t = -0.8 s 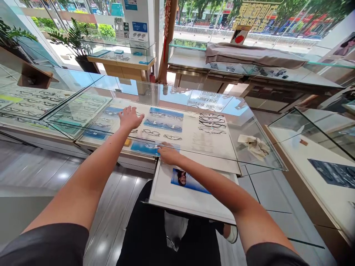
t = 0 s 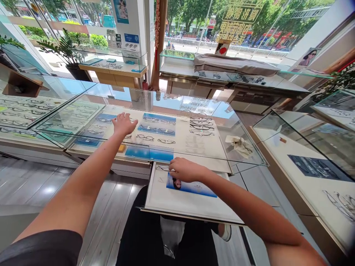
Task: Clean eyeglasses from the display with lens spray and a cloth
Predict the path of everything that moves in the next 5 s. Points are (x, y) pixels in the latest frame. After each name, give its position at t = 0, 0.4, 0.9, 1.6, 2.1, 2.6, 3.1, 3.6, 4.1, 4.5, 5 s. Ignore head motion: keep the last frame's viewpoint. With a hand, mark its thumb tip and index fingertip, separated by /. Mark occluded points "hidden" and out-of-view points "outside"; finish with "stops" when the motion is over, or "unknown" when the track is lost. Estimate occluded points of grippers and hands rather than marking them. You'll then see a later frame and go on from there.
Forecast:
thin-framed eyeglasses: (164, 169) (151, 142) (145, 139) (153, 141) stops
dark-framed eyeglasses: (166, 141) (166, 141) (166, 141) (166, 141) (164, 141) (165, 134) (164, 134) (176, 170) (172, 129) (169, 122) (168, 123)
right hand: (170, 172)/(173, 176) (159, 147)/(160, 149) (151, 147)/(152, 146) (166, 149)/(167, 151) (167, 141)/(167, 141) (167, 134)/(166, 134) (168, 136)/(167, 135) (182, 171)/(182, 170) (180, 132)/(180, 133) (175, 123)/(174, 124) (174, 126)/(173, 128)

